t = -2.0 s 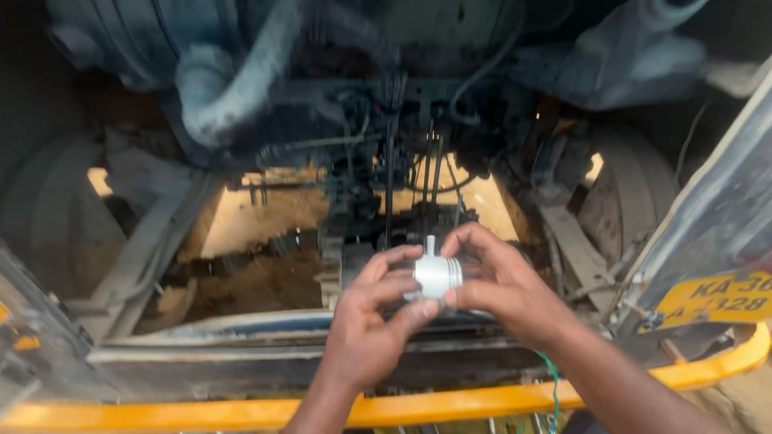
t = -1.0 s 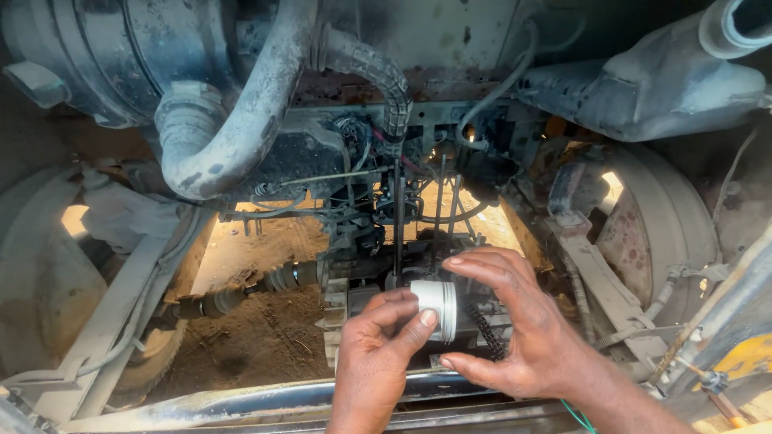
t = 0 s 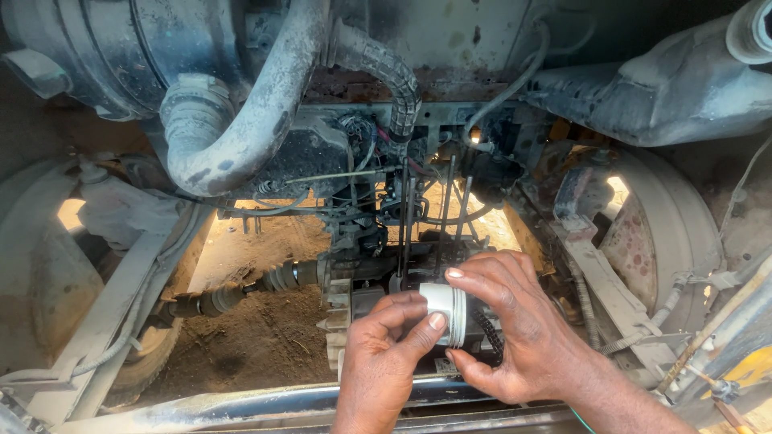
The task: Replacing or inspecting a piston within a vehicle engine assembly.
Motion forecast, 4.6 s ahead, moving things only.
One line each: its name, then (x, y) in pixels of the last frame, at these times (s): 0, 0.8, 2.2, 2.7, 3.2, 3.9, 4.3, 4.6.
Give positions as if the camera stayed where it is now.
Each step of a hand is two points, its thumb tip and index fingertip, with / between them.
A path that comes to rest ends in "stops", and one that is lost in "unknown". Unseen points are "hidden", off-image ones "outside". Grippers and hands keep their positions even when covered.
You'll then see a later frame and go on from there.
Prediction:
silver piston with rings and protruding wrist pin: (444, 312) (442, 313) (445, 310) (443, 307) (446, 313) (451, 317) (453, 322) (449, 327)
left hand: (438, 320)/(437, 311) (438, 320)/(438, 312) (441, 333)/(439, 316) (436, 330)/(435, 314) (439, 336)/(437, 323) (444, 340)/(442, 323) (442, 349)/(448, 329) (442, 351)/(451, 335)
right hand: (457, 352)/(450, 274) (453, 351)/(447, 277) (457, 343)/(467, 248) (455, 349)/(473, 261) (453, 349)/(480, 289) (458, 351)/(493, 295) (457, 357)/(504, 310) (452, 360)/(501, 327)

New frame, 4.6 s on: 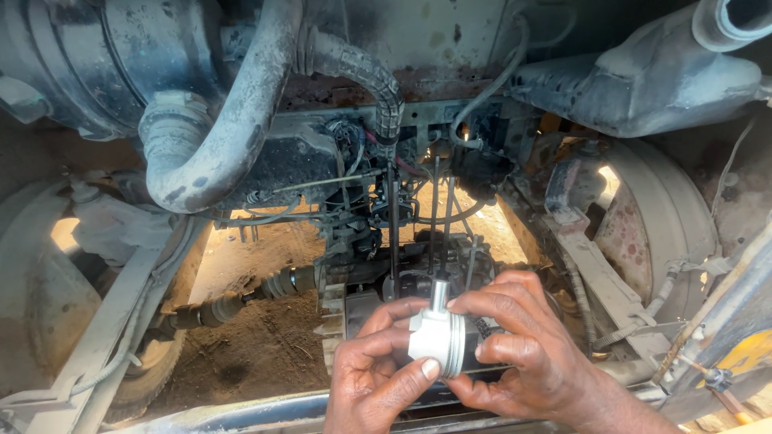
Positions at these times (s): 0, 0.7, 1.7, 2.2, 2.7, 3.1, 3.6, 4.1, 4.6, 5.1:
silver piston with rings and protruding wrist pin: (437, 341) (435, 342) (443, 337) (445, 340) (446, 339) (449, 342) (455, 349) (424, 300) (415, 296) (414, 295)
left hand: (430, 366)/(440, 348) (431, 373)/(429, 353) (435, 362)/(428, 339) (436, 366)/(430, 339) (438, 365)/(429, 338) (441, 370)/(430, 339) (459, 379)/(445, 308) (418, 318)/(406, 275) (405, 311)/(395, 276) (402, 309)/(394, 276)
right hand: (441, 375)/(487, 342) (444, 374)/(478, 350) (454, 374)/(486, 317) (459, 375)/(487, 317) (463, 374)/(488, 314) (468, 377)/(493, 315) (489, 385)/(482, 305) (472, 311)/(468, 277) (470, 321)/(472, 307) (470, 322)/(470, 312)

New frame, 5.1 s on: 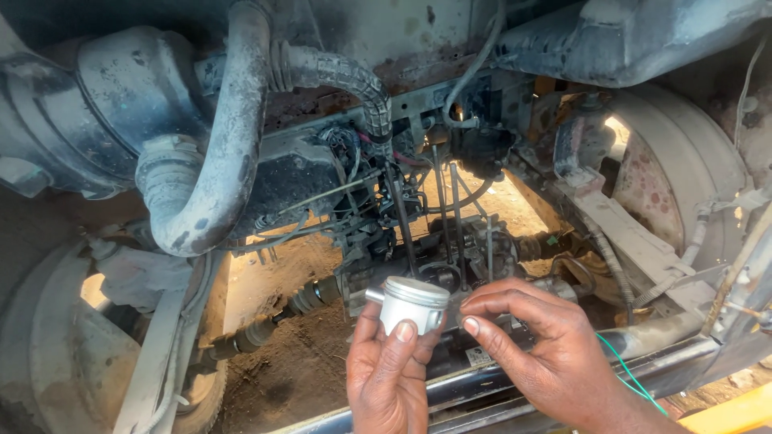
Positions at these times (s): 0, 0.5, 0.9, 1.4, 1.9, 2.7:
silver piston with rings and protruding wrist pin: (414, 305) (428, 310) (429, 312) (429, 315) (431, 317) (439, 322)
left hand: (402, 324)/(392, 288) (455, 338)/(397, 291) (463, 338)/(402, 302) (464, 339)/(415, 315) (462, 340)/(421, 319) (453, 344)/(446, 330)
right hand: (472, 327)/(471, 316) (476, 314)/(476, 253) (464, 321)/(465, 253) (464, 326)/(462, 252) stops

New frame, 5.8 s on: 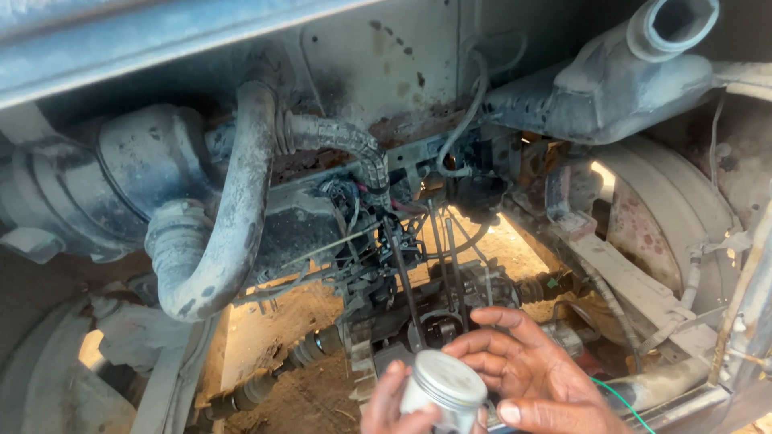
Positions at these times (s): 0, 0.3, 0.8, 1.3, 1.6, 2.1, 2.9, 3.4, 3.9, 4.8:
silver piston with rings and protruding wrist pin: (444, 388) (422, 381) (415, 379) (401, 375) (394, 375) (388, 373) (362, 373) (371, 371) (389, 372) (378, 376)
left hand: (472, 403)/(412, 397) (462, 399)/(386, 376) (448, 400)/(374, 369) (398, 395)/(363, 366) (373, 393)/(356, 361) (335, 382)/(371, 350) (318, 379)/(371, 353) (322, 374)/(374, 350) (337, 367)/(383, 349) (335, 368)/(389, 360)
right hand: (510, 406)/(470, 316) (507, 402)/(472, 313) (503, 410)/(470, 318) (491, 417)/(466, 328) (487, 422)/(459, 332) (494, 429)/(450, 324) (521, 382)/(484, 369) (498, 388)/(476, 384) (401, 352)/(382, 353) (354, 338)/(356, 354)

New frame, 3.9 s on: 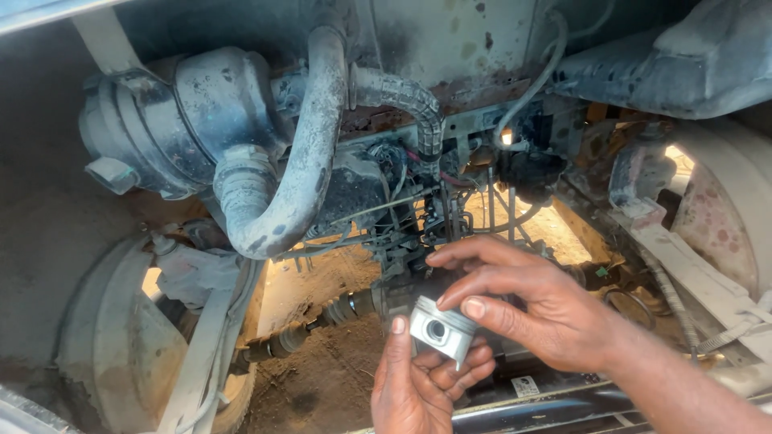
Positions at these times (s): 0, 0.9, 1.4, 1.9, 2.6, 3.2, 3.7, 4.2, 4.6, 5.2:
silver piston with rings and protruding wrist pin: (442, 332) (434, 333) (417, 343) (408, 336) (404, 333) (445, 344) (454, 340) (459, 340) (454, 341) (441, 337)
left hand: (393, 321)/(435, 310) (388, 322)/(440, 321) (383, 329)/(437, 313) (380, 334)/(427, 317) (378, 334)/(423, 315) (408, 345)/(427, 318) (460, 362)/(424, 327) (472, 368)/(431, 332) (468, 372)/(424, 339) (437, 365)/(406, 329)
right hand: (472, 308)/(448, 309) (420, 291)/(415, 309) (380, 300)/(389, 321) (364, 302)/(377, 326) (361, 299)/(372, 326) (483, 275)/(458, 277) (539, 364)/(524, 359) (594, 354)/(573, 389) (593, 368)/(573, 398) (573, 401)/(572, 433)

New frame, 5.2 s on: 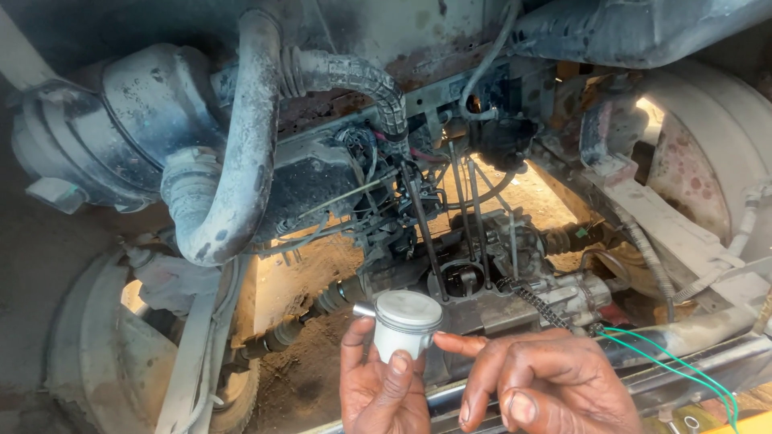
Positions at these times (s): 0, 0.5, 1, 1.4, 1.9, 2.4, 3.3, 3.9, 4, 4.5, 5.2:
left hand: (401, 355)/(370, 319) (411, 357)/(376, 320) (416, 359)/(376, 322) (420, 359)/(376, 323) (419, 358)/(377, 323) (420, 360)/(377, 324) (424, 359)/(383, 325) (428, 361)/(389, 321) (426, 361)/(389, 320) (416, 356)/(384, 316) (429, 361)/(390, 321)
right hand: (516, 393)/(526, 423) (514, 398)/(527, 425) (516, 399)/(539, 426) (524, 385)/(535, 427) (533, 362)/(531, 411) (544, 352)/(531, 403) (552, 330)/(556, 381) (553, 325)/(560, 378) (555, 324)/(560, 378) (572, 307)/(573, 354) (464, 311)/(443, 277)

